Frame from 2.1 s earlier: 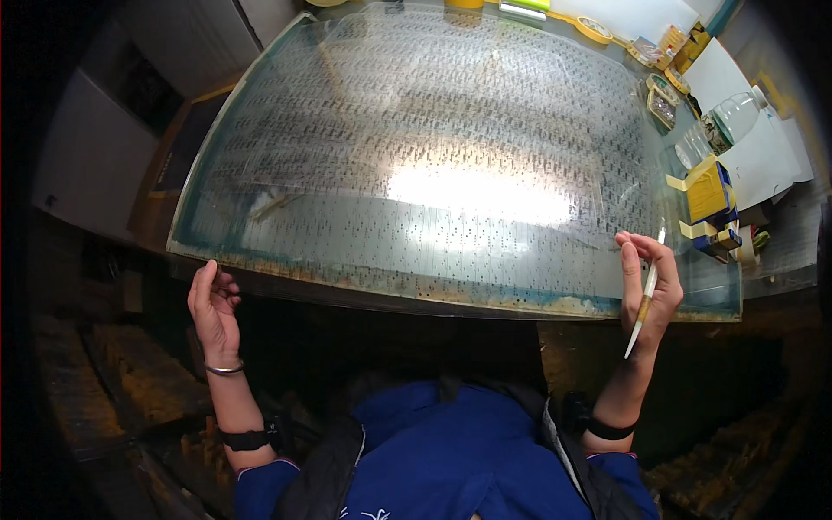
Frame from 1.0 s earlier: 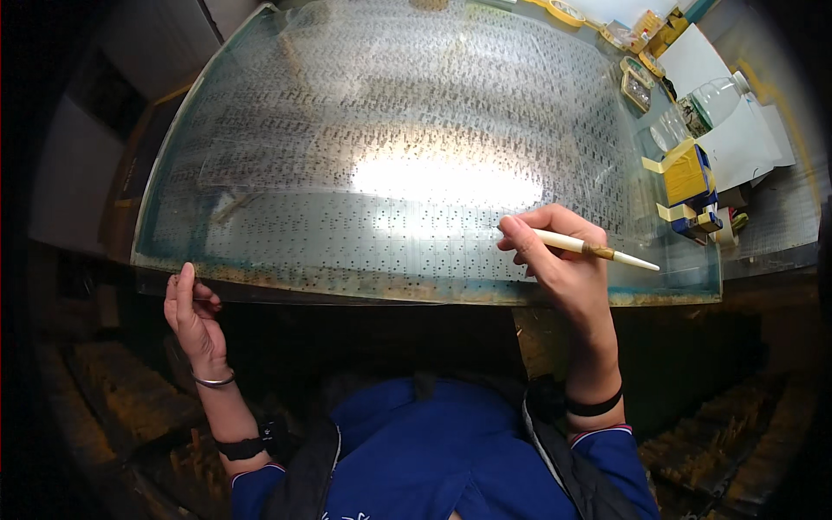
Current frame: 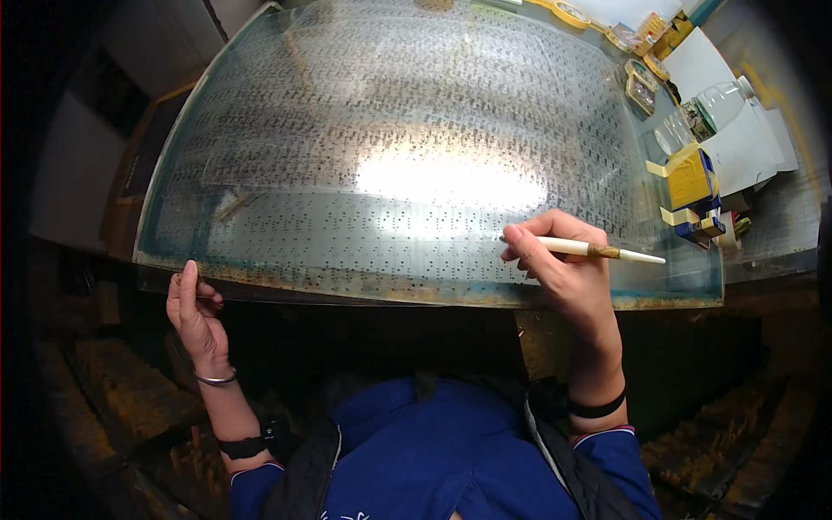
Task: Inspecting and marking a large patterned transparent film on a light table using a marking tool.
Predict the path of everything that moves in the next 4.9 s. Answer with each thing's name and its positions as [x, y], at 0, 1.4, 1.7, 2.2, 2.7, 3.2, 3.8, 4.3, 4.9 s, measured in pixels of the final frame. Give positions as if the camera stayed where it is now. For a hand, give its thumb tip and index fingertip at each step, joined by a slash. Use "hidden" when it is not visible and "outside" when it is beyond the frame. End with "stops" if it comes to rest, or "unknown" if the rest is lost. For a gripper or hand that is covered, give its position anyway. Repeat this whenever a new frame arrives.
white pen-style craft knife: [582, 248] [609, 337] [627, 309] [631, 267] [653, 287] [653, 307] [657, 313] [659, 317] [638, 389]
transparent film with small dots: [387, 173] [364, 168] [299, 171] [340, 125] [370, 121] [395, 115] [395, 119] [399, 120] [477, 200]
left hand: [187, 264]/[191, 280] [190, 268]/[194, 253] [176, 277]/[178, 249] [154, 296]/[152, 267] [155, 297]/[154, 269] [153, 304]/[148, 275] [154, 304]/[148, 275] [150, 306]/[144, 274] [372, 375]/[367, 291]
right hand: [512, 231]/[512, 241] [582, 303]/[542, 304] [617, 255]/[590, 252] [617, 218]/[616, 197] [621, 235]/[632, 206] [616, 265]/[639, 236] [620, 272]/[643, 242] [622, 277]/[644, 247] [594, 367]/[602, 363]

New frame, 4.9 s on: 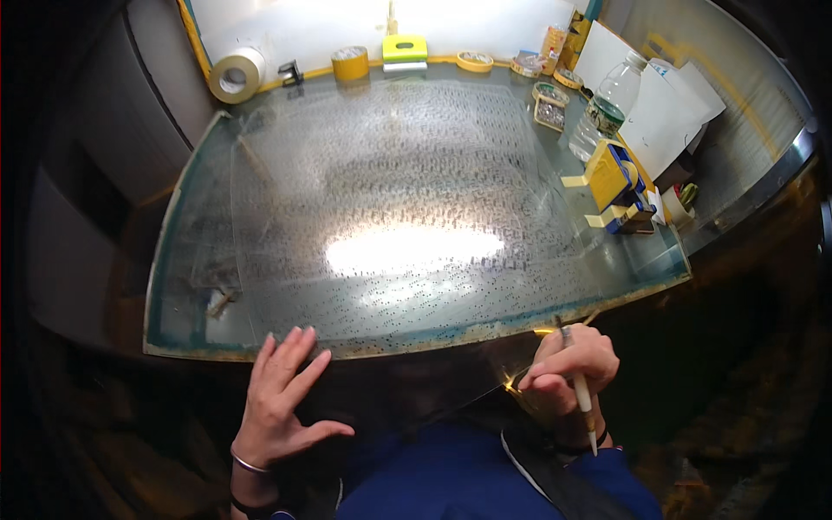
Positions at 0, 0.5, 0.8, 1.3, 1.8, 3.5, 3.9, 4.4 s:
white pen-style craft knife: [581, 390] [566, 344] [522, 349] [542, 312] [502, 290] [465, 286] [458, 295] [520, 263]
transparent film with small dots: [390, 266] [368, 285] [357, 285] [349, 287] [342, 290] [334, 289] [331, 290] [343, 280]
left hand: [348, 426]/[327, 356] [231, 337]/[224, 309] [286, 398]/[280, 377] [330, 448]/[346, 434] [322, 432]/[336, 426] [323, 429]/[336, 429] [322, 428]/[335, 429] [293, 390]/[310, 395]
right hand: [525, 381]/[537, 375] [522, 313]/[523, 302] [482, 323]/[483, 305] [488, 273]/[457, 276] [437, 290]/[434, 283] [405, 293]/[406, 293] [399, 309]/[402, 307] [476, 251]/[470, 253]

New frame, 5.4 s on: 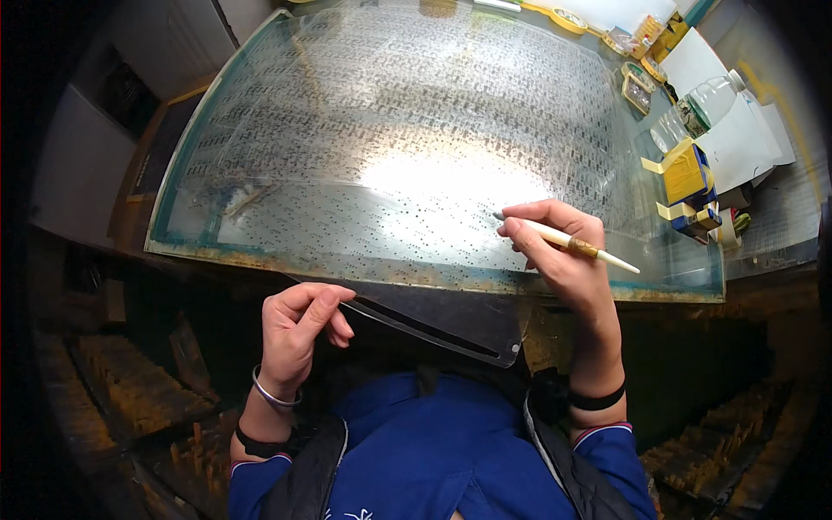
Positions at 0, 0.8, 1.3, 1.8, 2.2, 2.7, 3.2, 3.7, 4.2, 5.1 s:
white pen-style craft knife: [567, 240] [585, 226] [580, 240] [549, 378] [615, 292] [615, 274] [653, 256] [664, 256] [670, 253] [673, 266]
transparent film with small dots: [416, 182] [415, 183] [412, 184] [414, 186] [405, 190] [408, 191] [398, 181] [345, 152] [318, 149] [361, 149]
left hand: [329, 291]/[348, 297] [331, 290]/[350, 293] [331, 290]/[350, 293] [330, 290]/[349, 294] [330, 289]/[350, 295] [324, 289]/[343, 293] [210, 275]/[229, 262] [192, 308]/[196, 290] [178, 298]/[188, 277] [172, 305]/[177, 281]
right hand: [514, 225]/[509, 220] [531, 205]/[529, 199] [525, 233]/[514, 240] [503, 421]/[469, 391] [625, 279]/[550, 276] [607, 243]/[551, 236] [651, 213]/[607, 196] [661, 214]/[628, 197] [664, 212]/[651, 192] [671, 219]/[671, 202]

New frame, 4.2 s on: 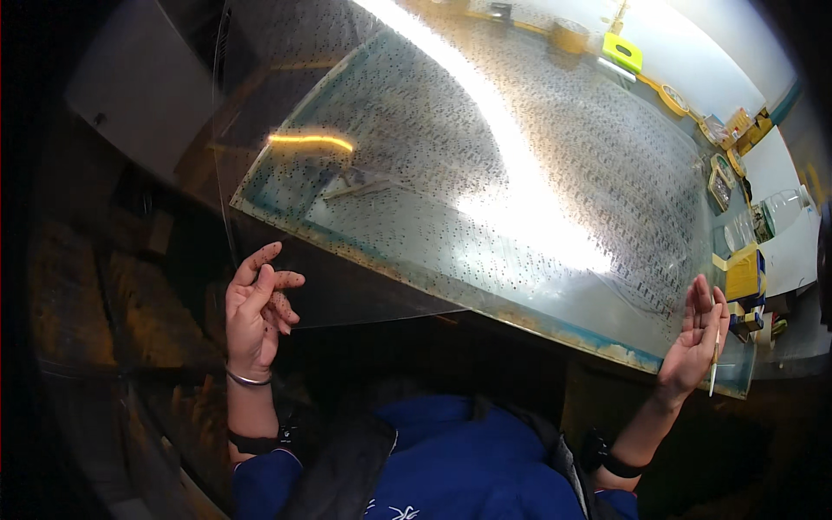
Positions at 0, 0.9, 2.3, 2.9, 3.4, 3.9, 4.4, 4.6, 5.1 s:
white pen-style craft knife: [716, 344] [716, 357] [712, 370] [716, 363] [718, 358] [707, 365] [728, 379] [727, 386] [724, 385]
transparent film with small dots: [468, 175] [511, 191] [577, 215] [563, 204] [562, 201] [547, 184] [560, 190] [566, 194] [597, 175]
left hand: [262, 264]/[277, 246] [249, 267]/[261, 245] [229, 262]/[239, 240] [232, 262]/[241, 238] [237, 257]/[249, 236] [274, 248]/[290, 226] [365, 219]/[389, 211] [367, 219]/[390, 233] [357, 230]/[377, 223]
right hand: [721, 308]/[715, 287] [725, 316]/[729, 300] [726, 330]/[723, 313] [733, 341]/[727, 309] [735, 340]/[728, 301] [714, 334]/[700, 301] [739, 342]/[745, 322] [740, 347]/[745, 325] [739, 349]/[744, 329]

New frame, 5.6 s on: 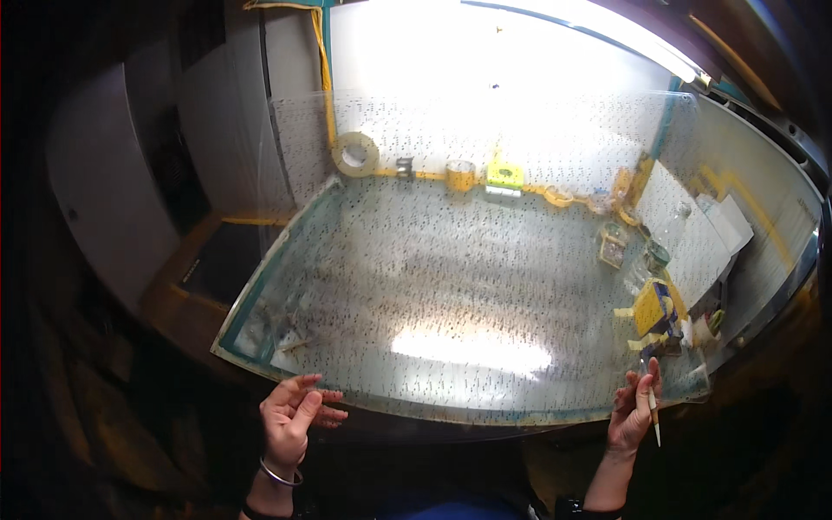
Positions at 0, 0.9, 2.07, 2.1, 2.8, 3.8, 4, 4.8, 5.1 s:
white pen-style craft knife: [653, 403] [647, 408] [649, 406] [649, 405] [650, 401] [595, 378] [599, 374] [599, 380] [594, 384]
transparent film with small dots: [474, 273] [438, 306] [449, 249] [449, 249] [448, 271] [464, 282] stops
transparent film with rows of dark blocks: hidden hidden hidden hidden hidden [215, 298] [215, 298] [234, 270] [306, 281]
left hand: [313, 391]/[317, 376] [244, 391]/[241, 378] [248, 390]/[242, 373] [248, 390]/[242, 373] [256, 368]/[257, 355] [232, 384]/[220, 362] [237, 376]/[228, 361] [196, 244]/[196, 234] [316, 328]/[331, 318]
right hand: [654, 376]/[657, 359] [633, 383]/[634, 366] [644, 387]/[647, 372] [645, 388]/[647, 372] [642, 372]/[650, 356] [576, 350]/[580, 337] [581, 348]/[585, 337] [584, 354]/[587, 342] [579, 359]/[583, 347]

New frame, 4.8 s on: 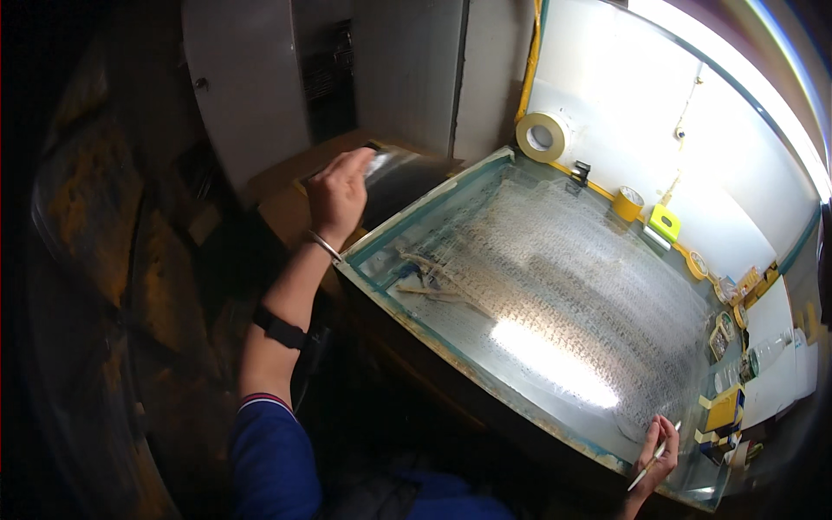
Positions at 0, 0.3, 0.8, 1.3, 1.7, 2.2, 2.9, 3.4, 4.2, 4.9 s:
white pen-style craft knife: [654, 458] [650, 459] [656, 454] [648, 455] [648, 456] [649, 457] [649, 460] [666, 498] [739, 474] hidden
transparent film with rows of dark blocks: [383, 201] [473, 245] [568, 357] [555, 345] [566, 326] [546, 325] [575, 335] [553, 333] [570, 314] [574, 314]
left hand: [364, 158]/[368, 149] [483, 297]/[508, 295] [339, 361]/[362, 365] [355, 332]/[368, 329] [355, 306]/[382, 287] [367, 300]/[369, 288] [339, 336]/[352, 318] [366, 330]/[368, 310] [423, 275]/[415, 253] [427, 291]/[432, 253]
right hand: [656, 428]/[663, 418] [652, 430]/[660, 420] [658, 428]/[679, 416] [644, 431]/[660, 417] [643, 432]/[659, 417] [643, 432]/[657, 416] [647, 433]/[664, 422] [681, 476]/[692, 457] [745, 462]/[747, 463] [771, 440]/[777, 441]

